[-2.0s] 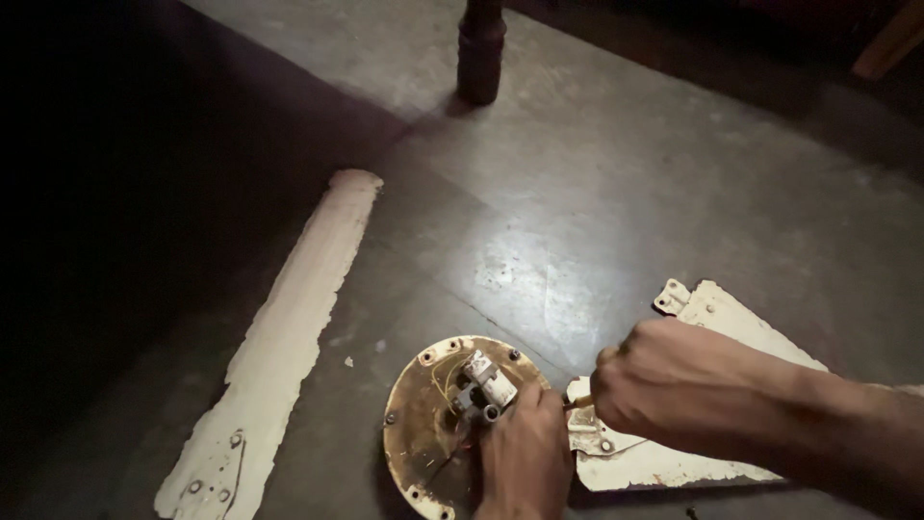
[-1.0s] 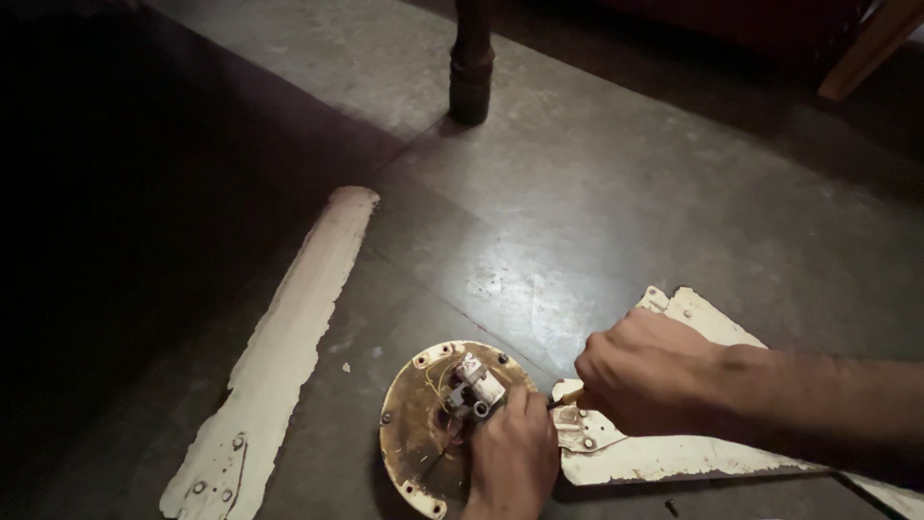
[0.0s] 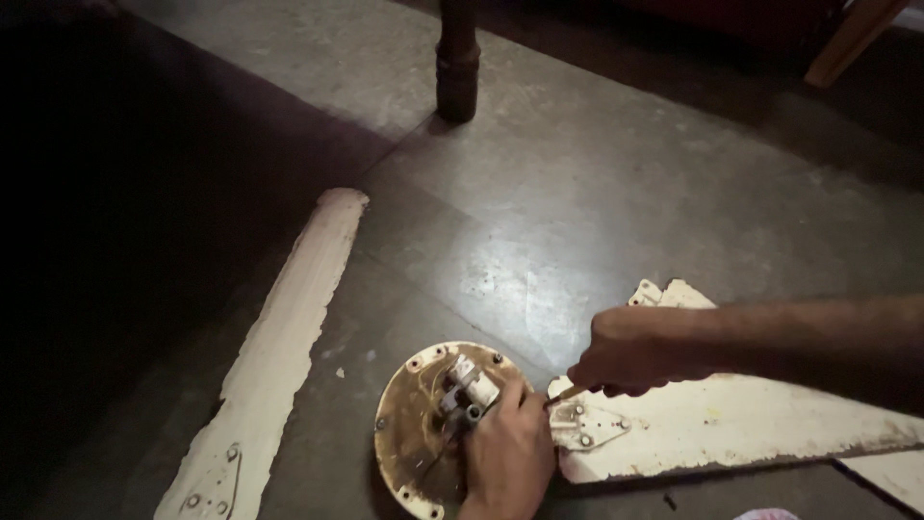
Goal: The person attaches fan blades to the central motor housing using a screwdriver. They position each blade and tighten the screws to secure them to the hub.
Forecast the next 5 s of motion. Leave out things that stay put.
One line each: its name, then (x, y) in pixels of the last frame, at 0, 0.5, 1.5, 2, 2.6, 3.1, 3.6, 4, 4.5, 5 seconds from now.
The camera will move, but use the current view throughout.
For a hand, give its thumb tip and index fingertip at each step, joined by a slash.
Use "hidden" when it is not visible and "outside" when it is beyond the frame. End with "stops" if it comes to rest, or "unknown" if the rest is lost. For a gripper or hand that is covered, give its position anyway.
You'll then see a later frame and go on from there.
purple-handled screwdriver: (572, 391) (557, 398) (570, 386) (565, 390) (573, 373) (574, 349) (589, 354) (595, 355) (587, 355) (590, 363)
right hand: (580, 383)/(622, 398) (578, 394)/(610, 378) (594, 389)/(598, 377) (584, 390)/(611, 367) (594, 388)/(577, 349) (544, 373)/(579, 353) (558, 356)/(568, 323) (582, 372)/(592, 347) (577, 372)/(577, 308) (566, 378)/(587, 352)

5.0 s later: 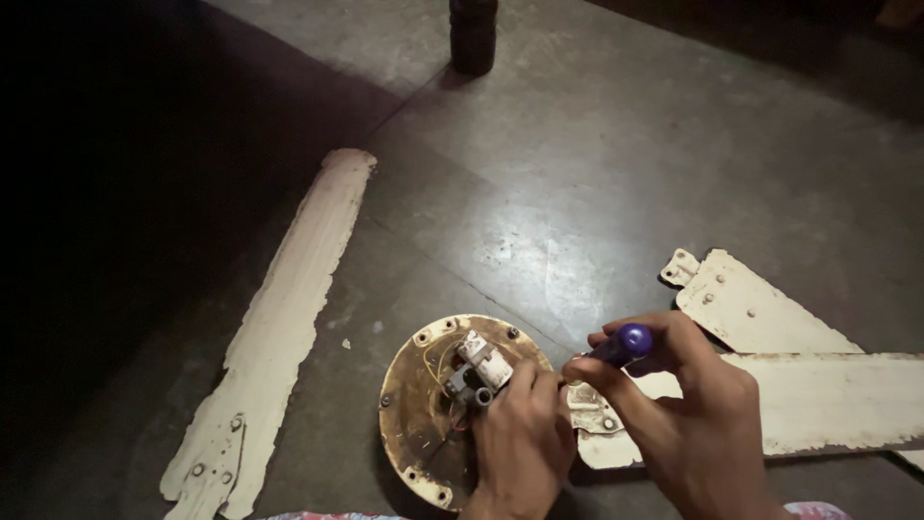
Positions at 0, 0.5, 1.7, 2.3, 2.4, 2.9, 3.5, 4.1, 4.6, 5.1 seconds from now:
purple-handled screwdriver: (615, 351) (602, 355) (599, 350) (601, 346) (609, 337) (598, 341) (613, 337) (609, 337) (627, 334) (619, 339)
right hand: (587, 368)/(612, 338) (577, 382)/(578, 338) (572, 370)/(566, 337) (578, 370)/(568, 331) (594, 362)/(598, 327) (606, 366)/(585, 295) (604, 342)/(613, 286) (588, 343)/(601, 291) (612, 334)/(630, 313) (591, 343)/(635, 330)

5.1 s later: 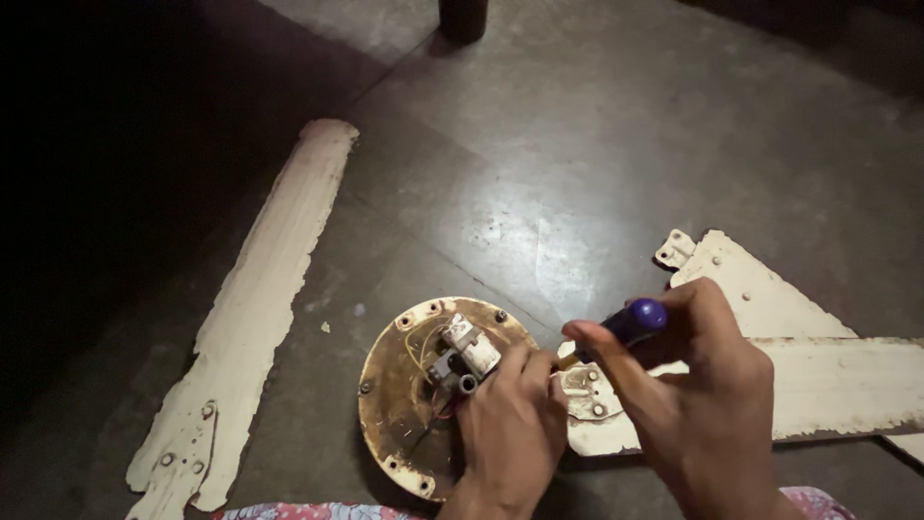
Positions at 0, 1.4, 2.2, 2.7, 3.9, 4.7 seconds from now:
purple-handled screwdriver: (619, 329) (620, 329) (600, 341) (599, 331) (602, 338) (608, 327)
right hand: (589, 334)/(637, 320) (577, 342)/(599, 313) (586, 364)/(583, 278) (585, 354)/(592, 287) (583, 357)/(593, 284) (586, 339)/(608, 312)

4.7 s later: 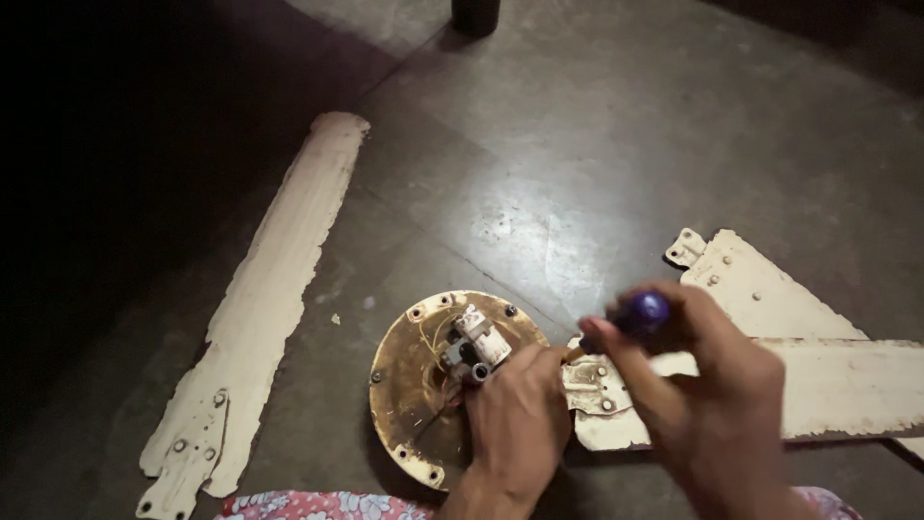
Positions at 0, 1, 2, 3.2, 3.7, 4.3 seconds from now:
purple-handled screwdriver: (621, 322) (615, 328) (639, 328) (669, 455) (662, 440) (653, 439)
left hand: (547, 380)/(567, 355) (553, 373)/(563, 356) (567, 373)/(563, 355) (410, 392)/(399, 381) (384, 392)/(365, 371) (392, 385)/(382, 376)
right hand: (599, 334)/(621, 307) (594, 356)/(580, 307) (618, 343)/(627, 310) (696, 462)/(681, 428) (678, 445)/(687, 432) (671, 433)/(661, 408)

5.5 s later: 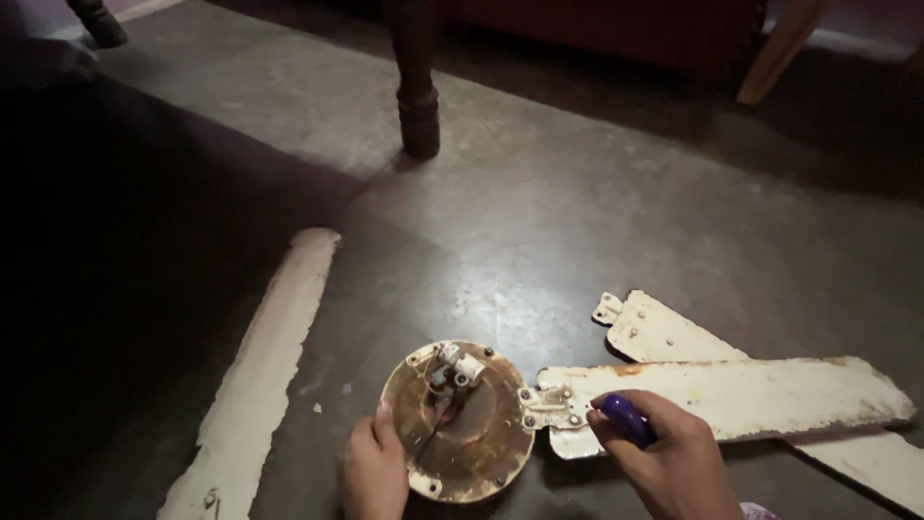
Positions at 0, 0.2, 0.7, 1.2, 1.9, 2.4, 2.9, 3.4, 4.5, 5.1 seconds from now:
purple-handled screwdriver: (624, 419) (617, 418) (588, 444) (579, 433) (573, 461) (576, 460) (568, 452) (561, 449) (529, 478) (519, 458)
round fan motor housing: (458, 420) (469, 402) (477, 373) stops
white fan blade with chipped edges: (260, 390) (260, 390) (260, 390) (260, 390) (260, 390) (257, 382) (226, 371) (253, 389) (270, 471) (258, 473)
white fan blade with rust spots: (720, 400) (736, 395) (750, 399) (739, 402) stops
left hand: (384, 406)/(385, 428) (395, 385)/(399, 408) (410, 351)/(411, 374) (411, 356)/(413, 370) (254, 464)/(216, 456) (238, 495)/(158, 496) (221, 476)/(202, 458) (272, 432)/(296, 427) (395, 461)/(369, 459) (357, 464)/(332, 399)
right hand: (595, 422)/(606, 404) (583, 418)/(595, 409) (573, 459)/(562, 422) (566, 447)/(561, 413) (554, 466)/(559, 442) (551, 465)/(557, 442) (555, 461)/(552, 437) (501, 455)/(505, 441) (498, 488)/(503, 482) (492, 462)/(490, 459)

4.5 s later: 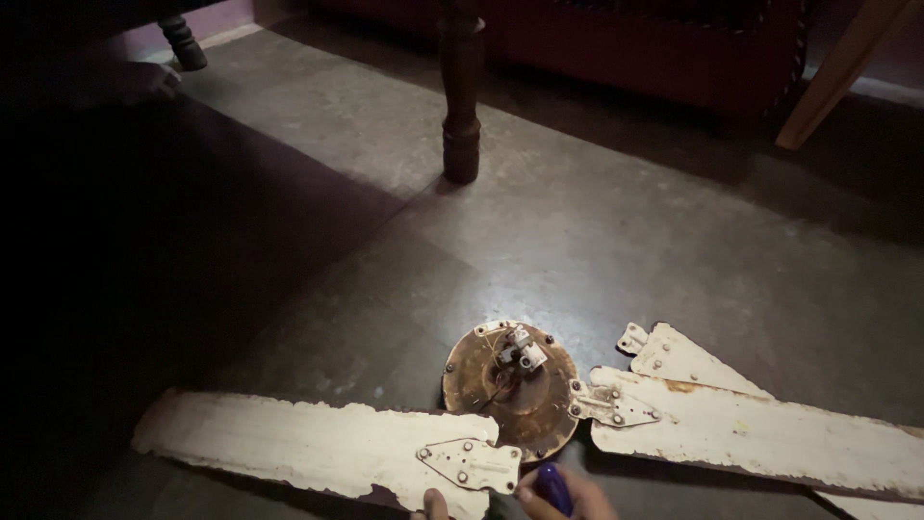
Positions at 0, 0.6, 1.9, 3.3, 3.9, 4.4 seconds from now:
purple-handled screwdriver: (553, 488) (544, 468) (567, 450) (560, 462) stops
white fan blade with chipped edges: (325, 446) (320, 443) (405, 461) (296, 447) (332, 457) (335, 453)
left hand: (429, 456)/(403, 455) (394, 457)/(377, 392) (375, 457)/(385, 420) (389, 480)/(359, 378) (413, 480)/(412, 389) (439, 496)/(416, 393)
right hand: (523, 494)/(528, 490) (518, 470)/(515, 467) (532, 451)/(534, 445) (524, 461)/(533, 456) stops

